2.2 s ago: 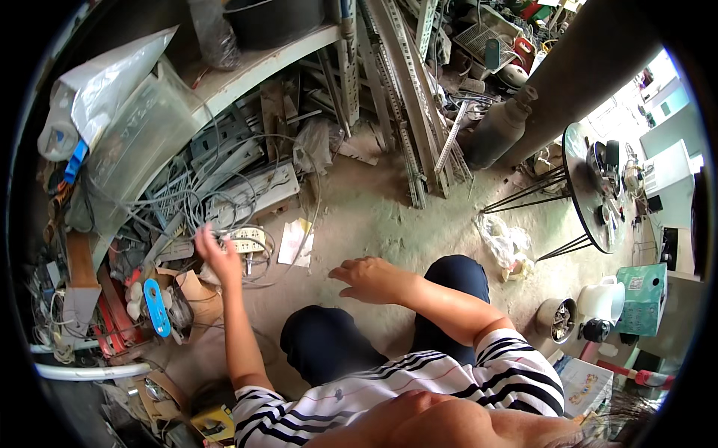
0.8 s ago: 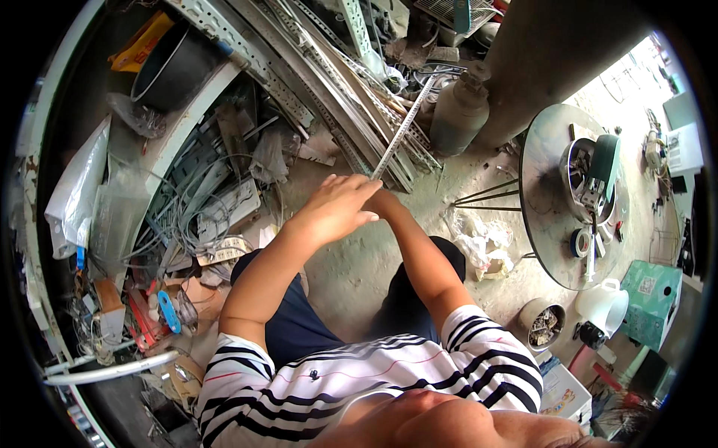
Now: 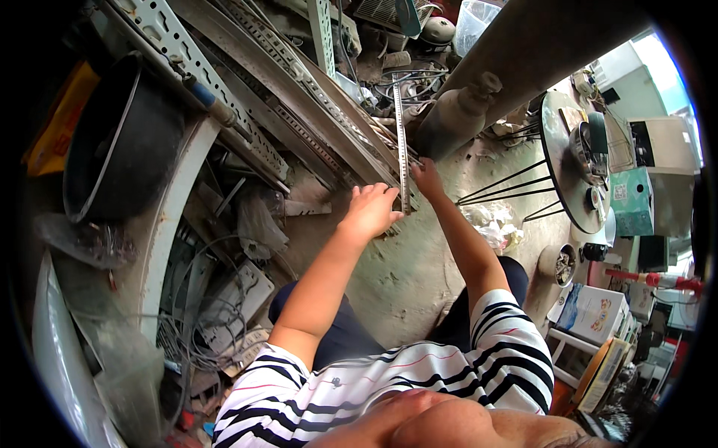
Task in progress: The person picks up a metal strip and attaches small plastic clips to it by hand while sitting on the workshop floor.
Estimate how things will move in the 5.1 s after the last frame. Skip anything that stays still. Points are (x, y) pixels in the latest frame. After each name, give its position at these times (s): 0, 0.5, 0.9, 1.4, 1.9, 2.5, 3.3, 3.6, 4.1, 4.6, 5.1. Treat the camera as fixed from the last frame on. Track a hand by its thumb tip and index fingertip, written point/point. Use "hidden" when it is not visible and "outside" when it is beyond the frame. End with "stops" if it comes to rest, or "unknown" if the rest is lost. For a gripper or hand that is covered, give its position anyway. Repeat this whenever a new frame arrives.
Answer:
short perforated metal strip with clips: (401, 140) (423, 121) (444, 145) (491, 283) (504, 306) (520, 274) (509, 257) (511, 296) (517, 287) (520, 264) (520, 264)
crumpled clear plastic bag: (489, 224) (489, 224) (489, 224) (489, 224) (489, 224) (480, 220) (490, 167) stops
crumpled yellowish paper: (510, 237) (510, 237) (510, 237) (510, 237) (510, 237) (508, 188) (539, 182) hidden hidden hidden hidden
left hand: (397, 215)/(394, 189) (409, 219)/(407, 199) (422, 251)/(421, 229) (404, 270)/(411, 245) (394, 261)/(399, 234) (406, 261)/(408, 236) (404, 263)/(406, 236) (404, 265)/(407, 239) (405, 265)/(407, 239) (400, 272)/(400, 245) (424, 266)/(423, 240)
right hand: (411, 166)/(421, 159) (433, 141)/(443, 135) (478, 213)/(485, 208) (504, 358)/(510, 353) (483, 359)/(482, 360) (498, 343)/(500, 340) (494, 308)/(494, 310) (477, 349)/(477, 348) (480, 311)/(484, 315) (470, 287)/(469, 288) (384, 153)/(382, 136)

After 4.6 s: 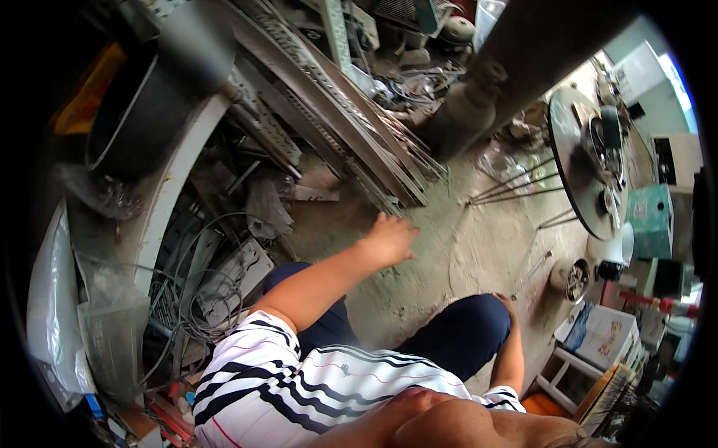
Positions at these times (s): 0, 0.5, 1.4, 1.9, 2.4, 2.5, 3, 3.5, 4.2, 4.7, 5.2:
long flat grey metal bar: hidden (366, 95) (347, 66) (346, 83) (323, 66) (316, 74) (344, 68) (367, 56) (388, 33) (387, 32) (393, 38)
silver aluminium rail with cord: hidden hidden hidden hidden hidden hidden hidden (462, 81) (462, 81) (462, 81) (381, 72)
left hand: (410, 258)/(415, 232) (435, 256)/(439, 229) (448, 248)/(458, 226) (441, 250)/(450, 229) (411, 230)/(408, 202) (396, 227)/(391, 199) (358, 224)/(342, 205) (336, 243)/(321, 223) (343, 251)/(331, 228) (357, 166)/(340, 146) (323, 73)/(312, 80)
right hand: (491, 294)/(490, 296) (405, 136)/(405, 119) (364, 95)/(374, 91) (354, 93)/(367, 91) (331, 80)/(341, 81) (326, 83)/(335, 83) (349, 76)/(354, 85) (359, 59)/(358, 68) (378, 35)/(372, 41) (377, 33)/(371, 42) (375, 39)/(368, 54)

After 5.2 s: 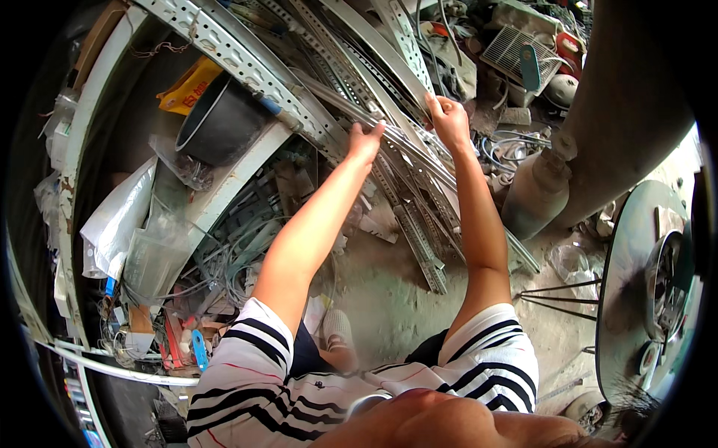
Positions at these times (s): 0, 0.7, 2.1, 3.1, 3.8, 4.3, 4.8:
long flat grey metal bar: (424, 99) (434, 97) (374, 115) stops
silver aluminium rail with cord: (395, 137) (416, 156) (217, 230) (213, 222) (250, 216) (250, 211) (268, 206)
left hand: (381, 121)/(373, 125) (328, 89)/(333, 94) (278, 173)/(296, 155) (270, 189)/(297, 173) (259, 187)/(252, 185) (303, 198)/(309, 194) (325, 207)/(329, 207)
right hand: (427, 95)/(424, 109) (417, 88)/(413, 108) (377, 114)/(381, 112) (339, 227)/(346, 209) (341, 221)/(345, 215) (344, 216)/(350, 211) (348, 209)/(354, 205)

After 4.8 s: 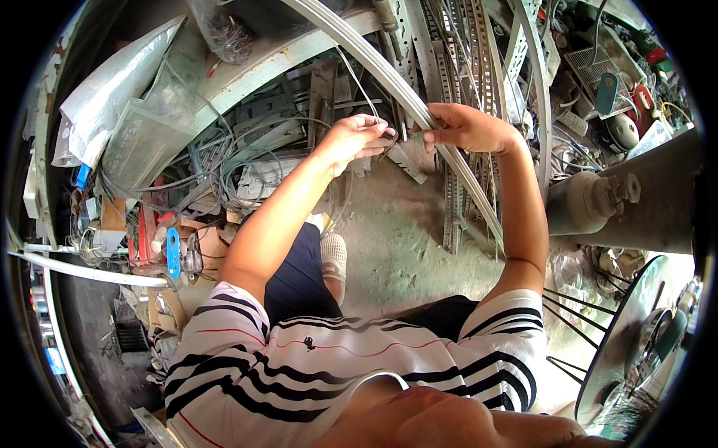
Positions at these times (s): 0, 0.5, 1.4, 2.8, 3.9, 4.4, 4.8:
silver aluminium rail with cord: (408, 101) (393, 93) (382, 111) (396, 143) (380, 124) (357, 98) (287, 87)
left hand: (384, 124)/(386, 126) (397, 139)/(401, 126) (392, 127)/(396, 125) (367, 126)/(371, 127) (380, 131)/(384, 127) (366, 117)/(374, 110) (266, 77)/(285, 62)
right hand: (424, 138)/(427, 135) (423, 144)/(422, 131) (421, 147)/(409, 129) (534, 128)/(529, 108) (433, 179)/(429, 174) (419, 178)/(405, 178) (321, 165)/(323, 151)

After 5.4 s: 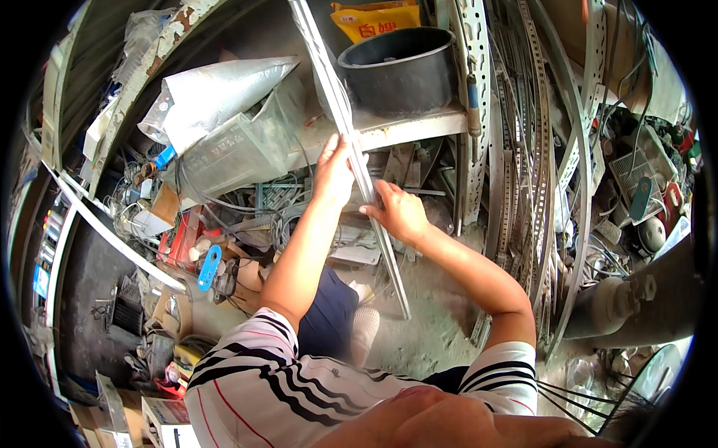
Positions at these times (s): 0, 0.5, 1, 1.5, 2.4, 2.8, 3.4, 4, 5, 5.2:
silver aluminium rail with cord: (355, 151) (354, 151) (369, 146) (371, 152) stops
long perforated metal strip with clips: hidden hidden hidden hidden hidden (508, 214) (519, 159) (522, 174) (577, 210) (574, 210)
thin shiny perforated metal strip: hidden hidden hidden (543, 172) (566, 235) (550, 228) hidden hidden hidden hidden
left hand: (345, 139)/(349, 131) (337, 127)/(340, 117) (358, 133)/(351, 121) (351, 134)/(338, 119) (376, 140)/(377, 126) (401, 152)/(407, 143) (417, 167)/(425, 162) (429, 176)/(437, 169) (466, 202)/(474, 195) (499, 244)/(510, 231)
right hand: (366, 210)/(381, 194) (420, 218)/(424, 207) (526, 189)/(540, 185) (534, 190)/(540, 188) (565, 179)/(564, 186) (554, 166)/(549, 165) (514, 175)/(525, 176) (519, 188)/(528, 181) (576, 181)/(581, 175) (575, 194)/(579, 182)

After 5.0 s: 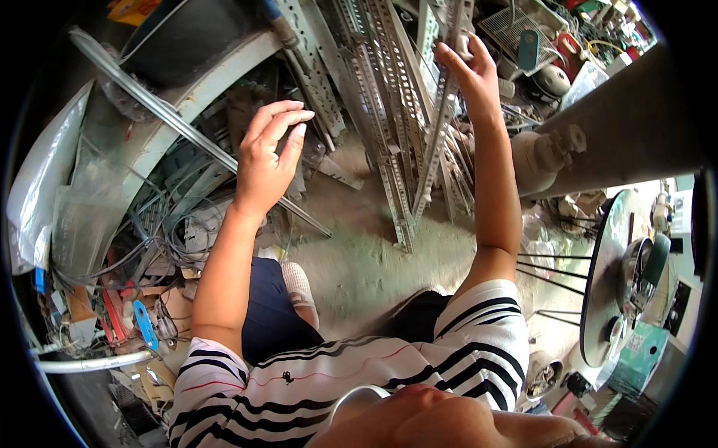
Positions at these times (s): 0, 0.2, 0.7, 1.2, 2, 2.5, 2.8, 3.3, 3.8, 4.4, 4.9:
long perforated metal strip with clips: (452, 78) (449, 80) (454, 105) (518, 164) outside (471, 382) (467, 370) (460, 385) (466, 388) stops
thin shiny perforated metal strip: hidden hidden hidden hidden outside (488, 374) (487, 361) (480, 384) (465, 372) (456, 367) (440, 394)
left hand: (303, 127)/(309, 115) (368, 152)/(374, 133) (408, 131)/(411, 114) (416, 149)/(419, 133) (429, 222)/(447, 209) (374, 251)/(378, 245) (374, 275)/(375, 269) (381, 304)/(386, 303) (425, 334)/(427, 331) (411, 332)/(412, 329) (409, 338)/(411, 335)
right hand: (440, 47)/(445, 40) (443, 62)/(444, 49) (438, 106)/(448, 98) (498, 172)/(502, 165) (511, 446)/(511, 447) (472, 374)/(470, 378) (473, 365)/(471, 366) (463, 393)/(463, 391) (418, 400)/(413, 394) (419, 390)/(413, 387) (423, 398)/(423, 395)

